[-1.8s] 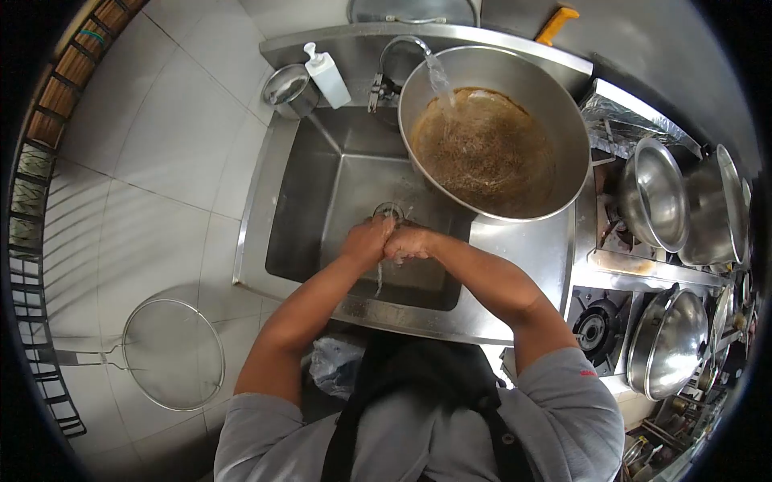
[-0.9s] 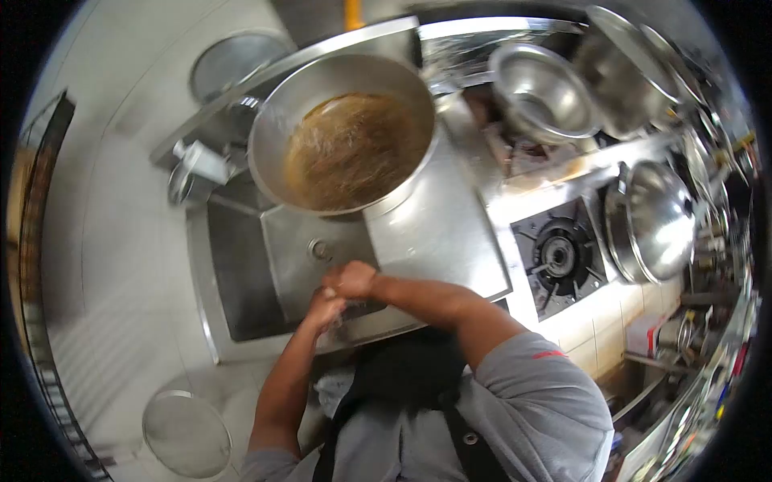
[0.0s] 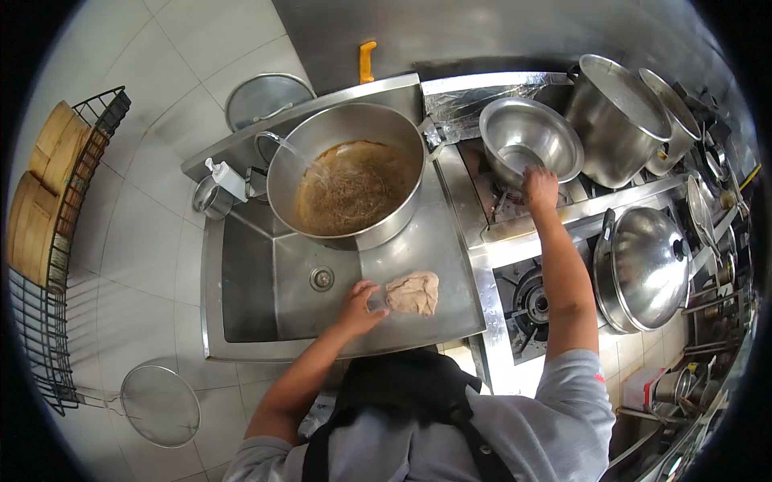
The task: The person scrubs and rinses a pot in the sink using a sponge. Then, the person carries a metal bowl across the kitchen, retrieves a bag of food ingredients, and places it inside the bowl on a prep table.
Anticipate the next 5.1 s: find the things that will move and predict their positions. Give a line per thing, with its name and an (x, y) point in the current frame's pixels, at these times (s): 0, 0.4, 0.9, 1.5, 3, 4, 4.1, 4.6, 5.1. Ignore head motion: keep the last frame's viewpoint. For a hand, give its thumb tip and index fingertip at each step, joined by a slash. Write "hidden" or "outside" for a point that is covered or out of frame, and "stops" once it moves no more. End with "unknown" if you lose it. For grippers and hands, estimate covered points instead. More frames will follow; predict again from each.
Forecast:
beige cloth rag: (413, 293) (416, 293) (323, 293) hidden (409, 308) (469, 328) (470, 327) hidden hidden
steel mixing bowl: (530, 142) (516, 154) (417, 190) (308, 269) (646, 426) (583, 443) (584, 451) (593, 457) outside
left hand: (387, 314)/(379, 285) (401, 314)/(408, 287) (312, 289)/(314, 283) (327, 312)/(326, 314) (415, 309)/(409, 301) (476, 302)/(469, 299) (480, 300)/(474, 295) (627, 330)/(624, 325) (663, 417)/(662, 412)
right hand: (526, 184)/(528, 173) (530, 210)/(533, 190) (465, 298)/(468, 257) (343, 385)/(344, 363) (624, 448)/(637, 445) (610, 464)/(592, 468) (610, 474)/(595, 474) outside outside

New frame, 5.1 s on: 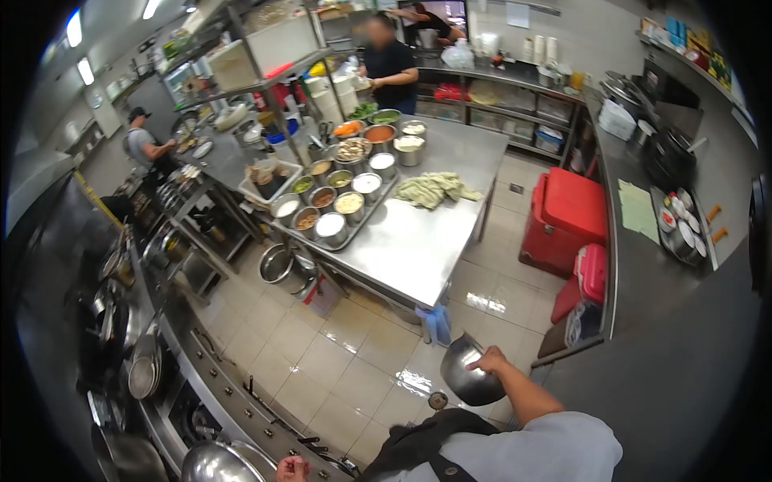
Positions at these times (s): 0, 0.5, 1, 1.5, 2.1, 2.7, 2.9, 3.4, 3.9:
steel mixing bowl: (470, 370) (527, 291) (619, 255) (651, 242) (651, 242) hidden hidden hidden hidden
clear bag of pale yellow food sticks: hidden (461, 111) (461, 111) (461, 111) (461, 111) (459, 119) (463, 114) (472, 100) (444, 135)
left hand: (299, 460)/(298, 460) (318, 334)/(318, 336) (439, 277)/(436, 279) (487, 231)/(482, 233) (499, 159)/(497, 159) (449, 104)/(446, 110) (448, 98)/(447, 103) (469, 79)/(470, 88) (428, 142)/(430, 127)
right hand: (467, 366)/(480, 362) (526, 316)/(540, 305) (607, 264)/(613, 252) (617, 217)/(626, 206) (573, 201)/(577, 196) (514, 136)/(510, 130) (492, 118)/(488, 104) (478, 113)/(475, 99) (467, 127)/(463, 117)

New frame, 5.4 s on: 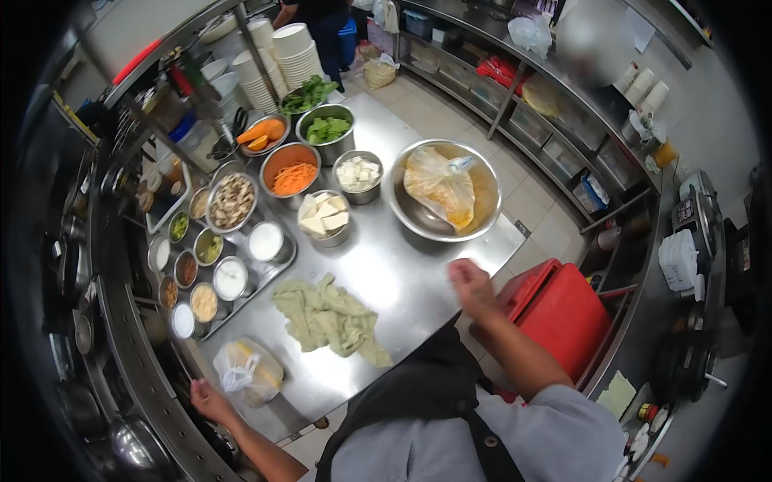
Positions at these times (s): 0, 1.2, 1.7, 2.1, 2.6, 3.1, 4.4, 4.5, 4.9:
left hand: (202, 377)/(202, 378) (492, 188)/(490, 187) (530, 125)/(522, 123) (522, 138)/(505, 138) (462, 85)/(447, 89) (409, 42)/(408, 45) (302, 43)/(303, 44) (304, 39)/(305, 40) (284, 27)/(284, 30)
right hand: (449, 272)/(448, 271) (554, 235)/(555, 234) (568, 181)/(568, 182) (547, 165)/(547, 168) (550, 140)/(551, 142) (503, 93)/(504, 97) (408, 31)/(409, 33) (401, 30)/(402, 32) (385, 31)/(386, 31)

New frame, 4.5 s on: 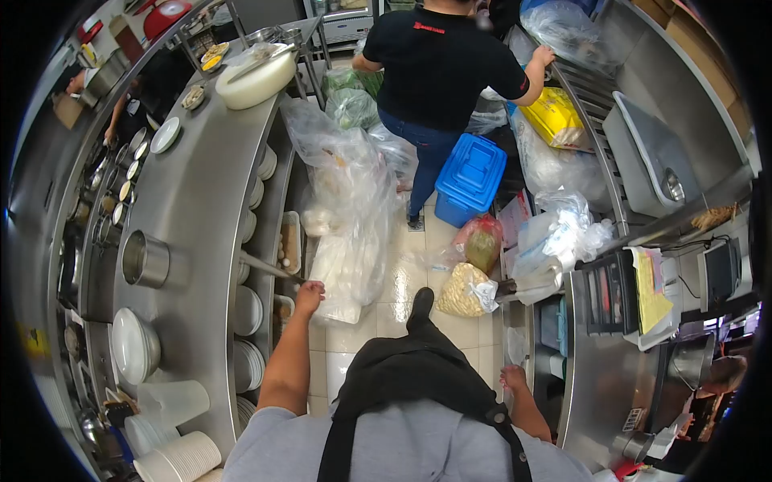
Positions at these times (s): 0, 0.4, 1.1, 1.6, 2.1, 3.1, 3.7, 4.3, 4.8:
knotted plastic bag of dark gray food: hidden hidden hidden (393, 157) (393, 157) (393, 157) (394, 156) (412, 138) (424, 109)
left hand: (320, 289)/(322, 289) (288, 238)/(289, 239) (264, 116)/(262, 114) (274, 119)/(260, 108) (264, 126)/(253, 117) (262, 127)/(251, 119) (262, 128)/(250, 118) (271, 120)/(259, 106) (275, 125)/(265, 122)
right hand: (503, 370)/(503, 371) (504, 301)/(506, 301) (462, 192)/(461, 194) (421, 164)/(424, 169) (399, 156)/(402, 163) (396, 155)/(400, 157) (395, 155)/(399, 157) (415, 134)/(416, 140) (433, 104)/(436, 110)

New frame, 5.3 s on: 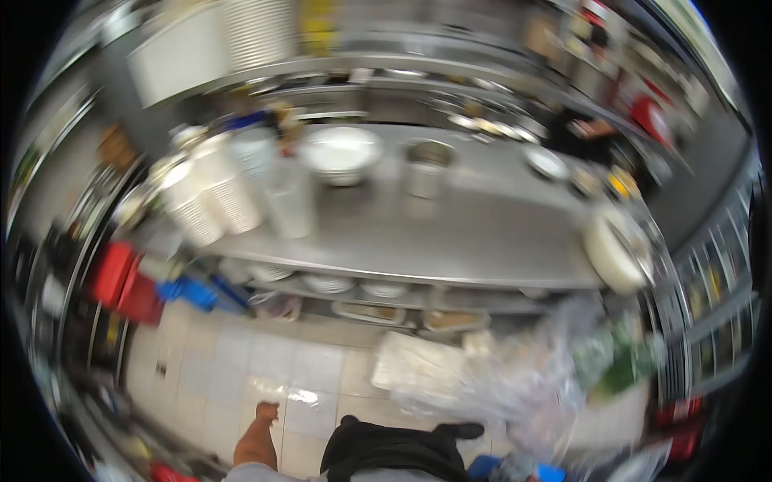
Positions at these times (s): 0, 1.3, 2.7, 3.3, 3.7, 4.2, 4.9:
knotted plastic bag of dark gray food: (516, 468) (266, 341) (140, 296) (99, 231) (112, 222) (115, 218) (113, 216)
left hand: (276, 404)/(276, 410) (168, 460)/(173, 462) (97, 357)/(99, 362) (75, 267)/(76, 269) (76, 247)/(74, 247) stops
right hand: (527, 460)/(527, 462) (265, 340)/(273, 337) (135, 292)/(142, 293) (95, 227)/(97, 229) (108, 215)/(109, 218) (112, 210)/(112, 212) (110, 207)/(111, 210)

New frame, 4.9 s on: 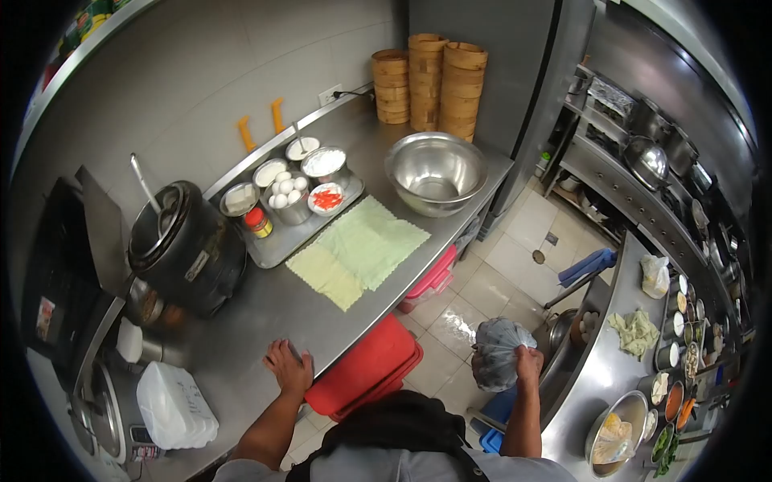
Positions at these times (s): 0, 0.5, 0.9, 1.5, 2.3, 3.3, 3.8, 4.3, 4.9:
steel mixing bowl: (435, 174) (435, 174) (435, 174) (436, 167) (618, 259) (642, 303) stops
knotted plastic bag of dark gray food: (501, 354) (513, 374) (554, 359) (591, 326) (645, 348) (643, 307) stops
left hand: (305, 356)/(285, 343) (303, 355)/(291, 346) (389, 283)/(383, 281) (411, 186)/(409, 192) (602, 219)/(601, 220) (649, 277)/(666, 283) (650, 277)/(658, 284) (677, 270)/(678, 271) (623, 268)/(626, 272)
right hand: (520, 348)/(517, 356) (540, 369)/(537, 380) (583, 359)/(578, 369) (625, 319)/(621, 330) (685, 334)/(681, 330) (667, 295)/(673, 304) (565, 345)/(558, 347) (523, 264)/(517, 264) (517, 236)/(512, 235)

